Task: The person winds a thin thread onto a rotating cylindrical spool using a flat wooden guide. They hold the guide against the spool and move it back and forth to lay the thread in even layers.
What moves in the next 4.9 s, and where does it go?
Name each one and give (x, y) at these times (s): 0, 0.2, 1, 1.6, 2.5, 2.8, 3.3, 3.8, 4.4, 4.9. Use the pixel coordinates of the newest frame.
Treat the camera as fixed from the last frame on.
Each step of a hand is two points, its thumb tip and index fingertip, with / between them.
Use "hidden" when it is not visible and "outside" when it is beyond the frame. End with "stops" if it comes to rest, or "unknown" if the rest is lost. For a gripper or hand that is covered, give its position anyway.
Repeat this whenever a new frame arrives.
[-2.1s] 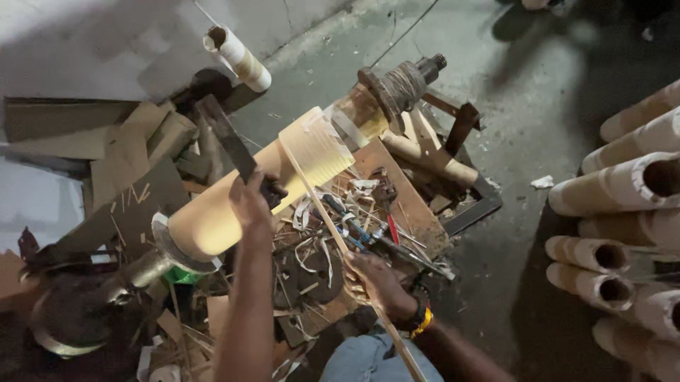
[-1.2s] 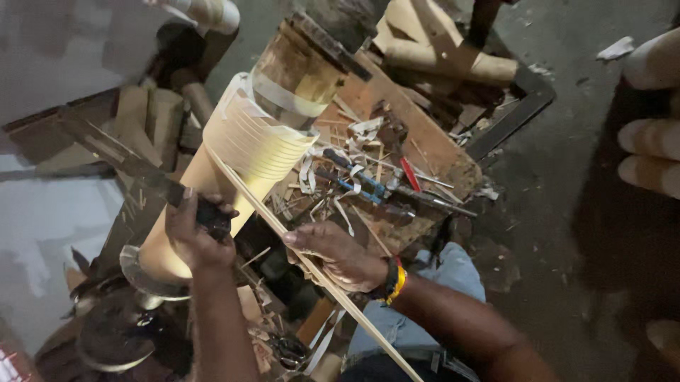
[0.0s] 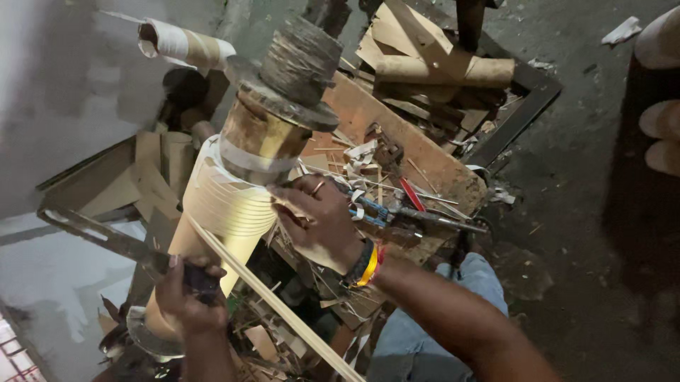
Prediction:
flat dark slotted bar: (122, 248) (119, 248) (178, 243) (168, 169) (211, 183) (225, 161) (220, 177) (234, 152) stops
long flat beige winding strip: (274, 302) (274, 302) (281, 312) (301, 257) (313, 277) (316, 278) (326, 287) (330, 274) (332, 266) (327, 269)
left hand: (173, 261)/(178, 258) (169, 266)/(179, 263) (200, 244)/(202, 240) (219, 197)/(229, 197) (257, 198)/(261, 196) (244, 194)/(246, 188) (264, 185)/(267, 179) (275, 173)/(263, 173) (269, 164)/(250, 174) (268, 184)/(260, 176)
right hand: (278, 208)/(273, 190) (308, 210)/(295, 183) (317, 273)/(297, 292) (331, 236)/(335, 250) (341, 264)/(363, 278) (352, 266)/(372, 284) (367, 282)/(389, 296) (378, 268)/(393, 287) (374, 260)/(390, 273) (375, 267)/(391, 281)

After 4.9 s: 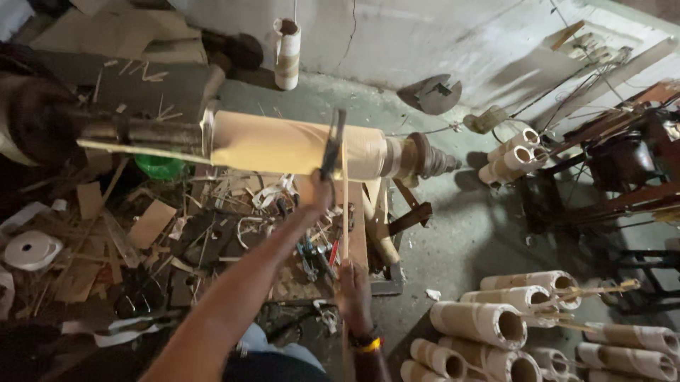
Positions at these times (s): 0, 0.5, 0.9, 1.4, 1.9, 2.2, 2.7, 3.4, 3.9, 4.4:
flat dark slotted bar: (334, 144) (310, 135) (312, 135) (338, 150) (334, 145) (332, 148) (333, 139) (306, 139) (330, 145) (325, 139)
long flat beige winding strip: (345, 233) (347, 231) (350, 231) (351, 238) (352, 239) (350, 227) (345, 218) stops
left hand: (326, 172)/(320, 165) (330, 167)/(325, 161) (323, 168)/(321, 167) (335, 187)/(333, 179) (330, 176)/(328, 170) (329, 166)/(325, 158) (332, 163)/(326, 157) (317, 172)/(313, 169) (328, 176)/(323, 168) (320, 167)/(319, 165)
right hand: (347, 260)/(341, 276) (350, 252)/(342, 270) (351, 251)/(344, 268) (354, 258)/(345, 272) (353, 259)/(349, 274) (353, 242)/(344, 259) (347, 239)/(340, 253) (343, 247)/(338, 259) (344, 248)/(335, 261) (345, 241)/(337, 257)

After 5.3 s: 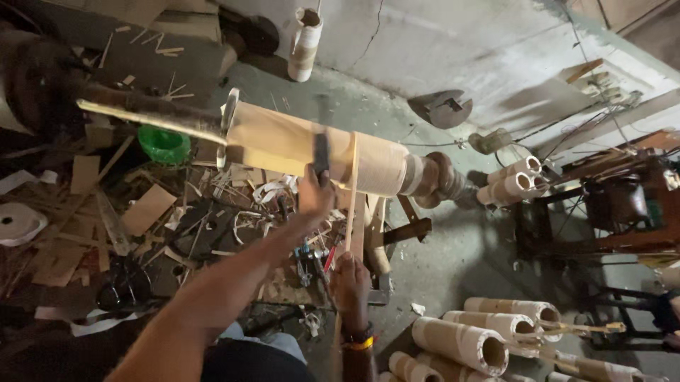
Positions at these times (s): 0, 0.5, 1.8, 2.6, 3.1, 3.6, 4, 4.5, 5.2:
flat dark slotted bar: (321, 143) (347, 148) (344, 156) (331, 143) (327, 151) (342, 156) (322, 144) (343, 148) (339, 148)
left hand: (328, 172)/(325, 171) (342, 182)/(333, 169) (333, 194)/(330, 189) (335, 175)/(334, 174) (327, 184)/(322, 180) (333, 195)/(329, 188) (327, 171)/(325, 175) (329, 172)/(328, 164) (331, 182)/(327, 179)

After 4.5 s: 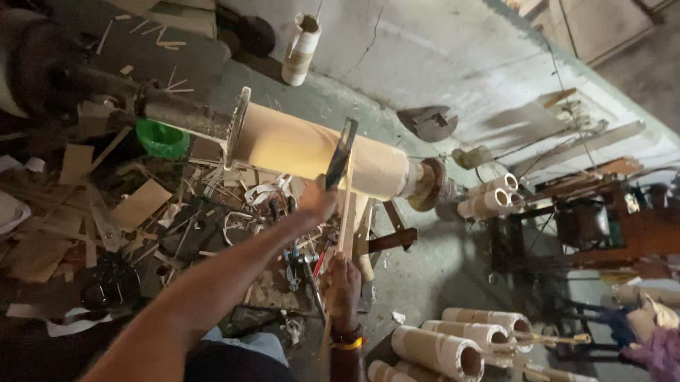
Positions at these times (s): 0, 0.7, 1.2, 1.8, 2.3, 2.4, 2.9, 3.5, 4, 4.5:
flat dark slotted bar: (341, 155) (337, 155) (325, 149) (337, 150) (322, 147) (337, 156) (338, 148) (334, 154) (325, 157) (311, 145)
long flat beige winding strip: (342, 236) (339, 238) (339, 237) (337, 233) (337, 233) (337, 237) (337, 232) (335, 229) (324, 239) (321, 240)
left hand: (326, 177)/(325, 170) (328, 188)/(323, 185) (323, 179)/(321, 174) (332, 180)/(326, 180) (320, 180)/(319, 178) (327, 191)/(324, 185) (329, 182)/(324, 184) (325, 186)/(320, 185) (315, 192)/(315, 189) (307, 176)/(302, 177)
right hand: (343, 256)/(334, 272) (338, 260)/(330, 279) (339, 259)/(328, 277) (338, 252)/(327, 269) (335, 255)/(324, 269) (339, 254)/(327, 269) (337, 254)/(324, 272) (337, 246)/(324, 263) (323, 257)/(312, 276) (315, 281)/(302, 296)

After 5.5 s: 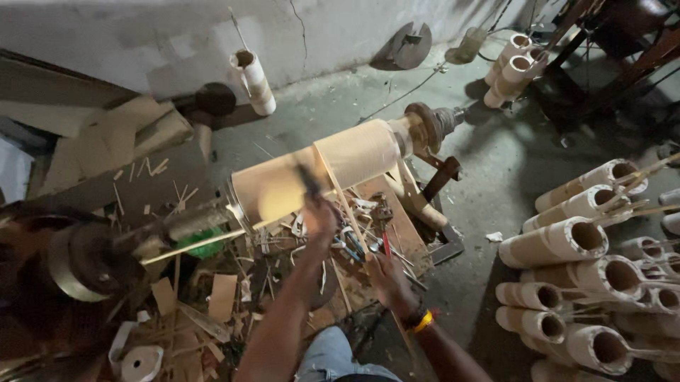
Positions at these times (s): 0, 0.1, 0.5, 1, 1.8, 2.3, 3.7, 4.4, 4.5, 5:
flat dark slotted bar: (305, 176) (315, 165) (320, 163) (319, 159) (313, 167) (321, 161) (320, 162) (311, 158) (299, 165) (316, 161)
left hand: (316, 196)/(317, 195) (326, 198)/(328, 196) (331, 190)/(327, 188) (331, 187)/(331, 190) (328, 188)/(327, 189) (334, 196)/(327, 187) (332, 189)/(327, 189) (324, 187)/(324, 190) (316, 185)/(310, 184) (329, 190)/(324, 188)

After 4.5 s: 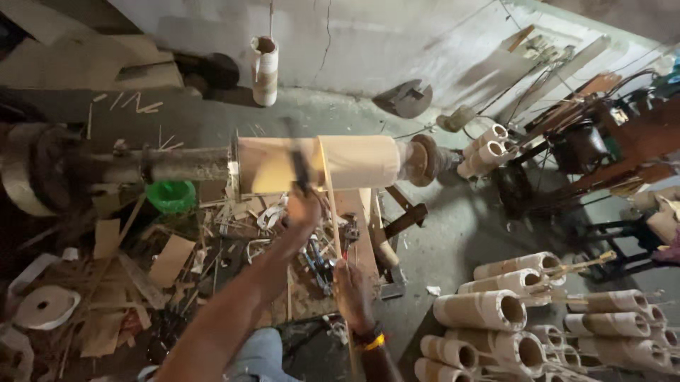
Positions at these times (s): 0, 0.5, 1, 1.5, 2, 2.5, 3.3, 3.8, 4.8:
flat dark slotted bar: (297, 160) (314, 163) (313, 164) (312, 157) (295, 158) (289, 161) (309, 158) (307, 157) (285, 152)
left hand: (307, 185)/(301, 182) (316, 194)/(312, 191) (314, 201)/(307, 188) (314, 187)/(312, 189) (305, 185)/(304, 189) (298, 184)/(294, 185) (311, 186)/(305, 187) (310, 185)/(309, 192) (299, 181)/(297, 186)

